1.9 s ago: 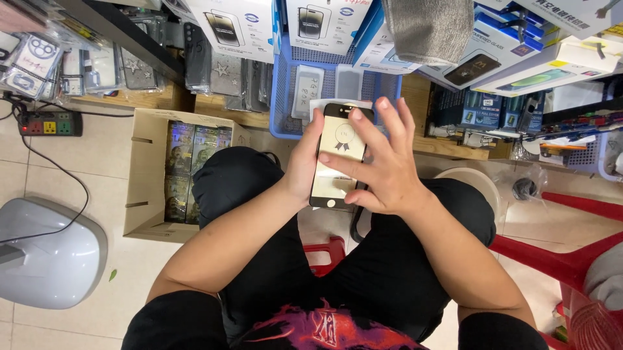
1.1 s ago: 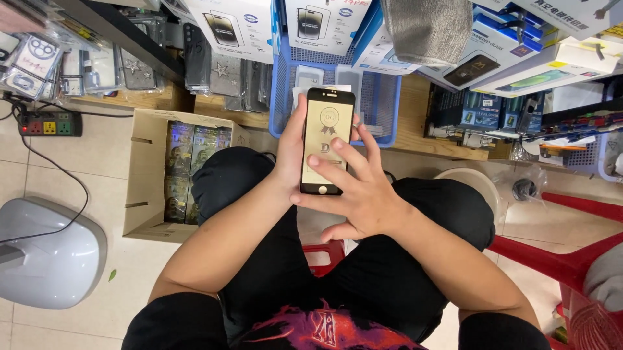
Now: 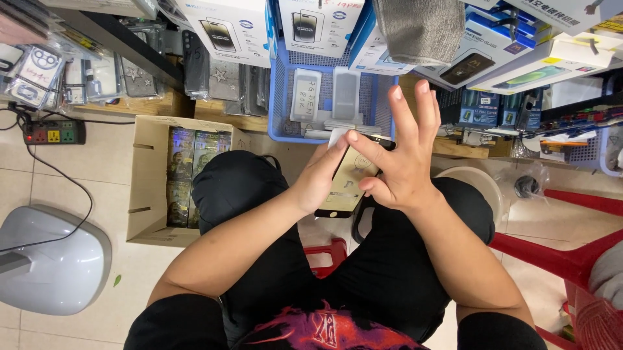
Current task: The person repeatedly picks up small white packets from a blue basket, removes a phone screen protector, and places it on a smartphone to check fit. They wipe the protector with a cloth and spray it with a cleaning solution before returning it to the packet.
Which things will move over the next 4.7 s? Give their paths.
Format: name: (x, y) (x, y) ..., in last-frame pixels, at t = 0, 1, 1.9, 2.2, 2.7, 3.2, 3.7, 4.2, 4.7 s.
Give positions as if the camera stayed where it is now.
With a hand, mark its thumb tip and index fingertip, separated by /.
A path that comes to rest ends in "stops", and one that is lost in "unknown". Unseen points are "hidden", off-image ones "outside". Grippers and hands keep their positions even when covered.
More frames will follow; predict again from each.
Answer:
black-edged screen protector with tan backing: (351, 177) (343, 155) (300, 117) (282, 103) (301, 114) (292, 111) (291, 111) (290, 110) (297, 112)
white paper sleeve: (340, 167) (330, 157) (293, 121) (277, 111) (287, 120) (284, 120) (284, 120) (280, 118) (284, 122)
left hand: (343, 142)/(374, 152) (320, 116)/(361, 124) (260, 78)/(315, 79) (239, 76)/(283, 58) (260, 83)/(282, 55) (242, 81)/(275, 57) (242, 82)/(275, 59) (242, 86)/(268, 58) (252, 87)/(274, 62)
right hand: (361, 195)/(343, 134) (373, 173)/(371, 104) (348, 195)/(327, 137) (354, 195)/(325, 150) (332, 217)/(311, 172) (349, 198)/(332, 149) (356, 194)/(338, 143) (357, 192)/(342, 140) (353, 201)/(337, 150)

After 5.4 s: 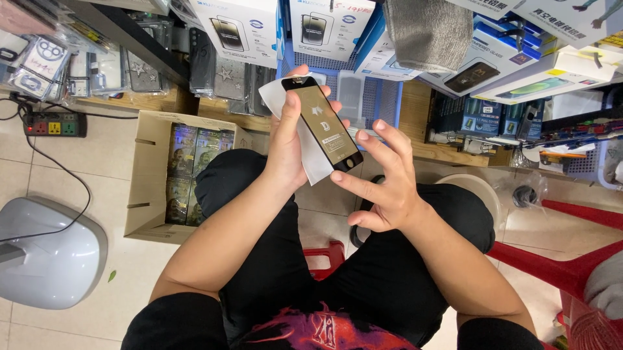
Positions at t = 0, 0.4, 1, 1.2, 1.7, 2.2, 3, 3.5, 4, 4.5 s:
black-edged screen protector with tan backing: (322, 123) (345, 148) (366, 153) (368, 151) (372, 151) (408, 158) (412, 157) (411, 152) (417, 143) (426, 139)
white paper sleeve: (305, 130) (322, 139) (349, 142) (351, 139) (348, 142) (330, 119) (340, 125) (347, 131) (358, 147) (365, 174)
left hand: (291, 93)/(308, 73) (337, 122)/(345, 89) (384, 183)/(383, 110) (385, 183)/(376, 99) (387, 184)/(368, 98) (360, 142)/(342, 86) (356, 135)/(354, 96) (371, 150)/(363, 101) (378, 175)/(378, 115) (384, 181)/(386, 144)
right hand: (355, 226)/(332, 177) (359, 218)/(333, 171) (401, 189)/(373, 136) (405, 178)/(379, 124) (398, 177)/(377, 109) (471, 126)/(392, 103) (471, 128)/(396, 100) (469, 120)/(403, 94) (473, 108)/(416, 85) (483, 106)/(435, 84)

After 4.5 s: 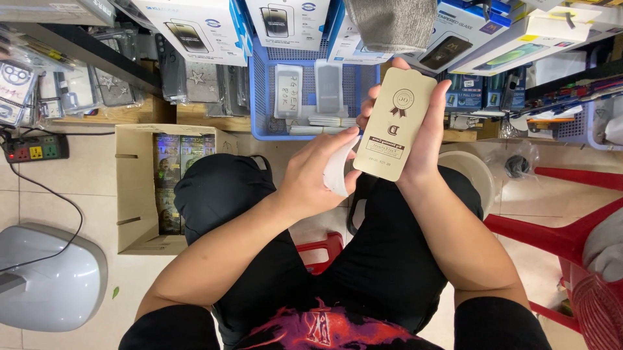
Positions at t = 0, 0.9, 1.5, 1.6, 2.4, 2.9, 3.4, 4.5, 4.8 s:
black-edged screen protector with tan backing: (394, 123) (402, 122) (400, 122) (400, 122) (405, 125) (408, 125) (407, 125) (379, 122) (415, 104)
white paper sleeve: (338, 166) (336, 167) (331, 165) (332, 163) (335, 170) (337, 173) (338, 175) (315, 124) (324, 124)
left hand: (359, 170)/(354, 133) (366, 173)/(352, 135) (362, 169)/(351, 136) (364, 170)/(351, 136) (365, 170)/(356, 140) (360, 166)/(358, 142) (360, 166)/(359, 143) (309, 124)/(325, 105) (321, 125)/(326, 116)
right hand: (446, 82)/(397, 65) (458, 85)/(406, 63) (452, 82)/(401, 64) (453, 81)/(401, 65) (463, 87)/(405, 62) (470, 90)/(411, 62) (471, 91)/(411, 62) (416, 109)/(408, 65) (487, 89)/(444, 61)

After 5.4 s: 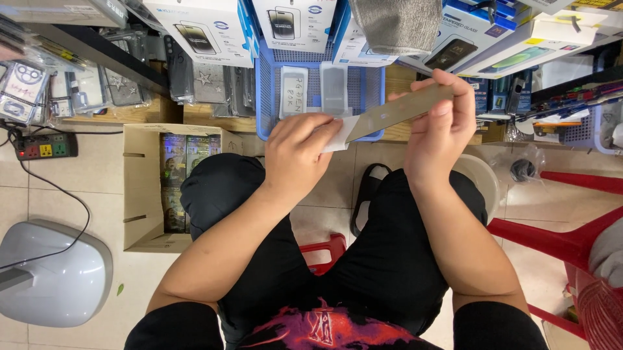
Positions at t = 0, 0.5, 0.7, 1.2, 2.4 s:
black-edged screen protector with tan backing: (397, 112) (344, 140) (342, 143) (333, 159) (346, 154)
white paper sleeve: (337, 136) (336, 159) (337, 159) (333, 159) (346, 152)
left hand: (331, 127)/(339, 126) (354, 141)/(351, 139) (353, 138)/(348, 135) (351, 137)/(345, 131) (338, 131)/(321, 152)
right hand: (449, 102)/(436, 74) (372, 124)/(363, 99) (365, 132)/(358, 101) (348, 140)/(343, 121) (360, 128)/(350, 149)

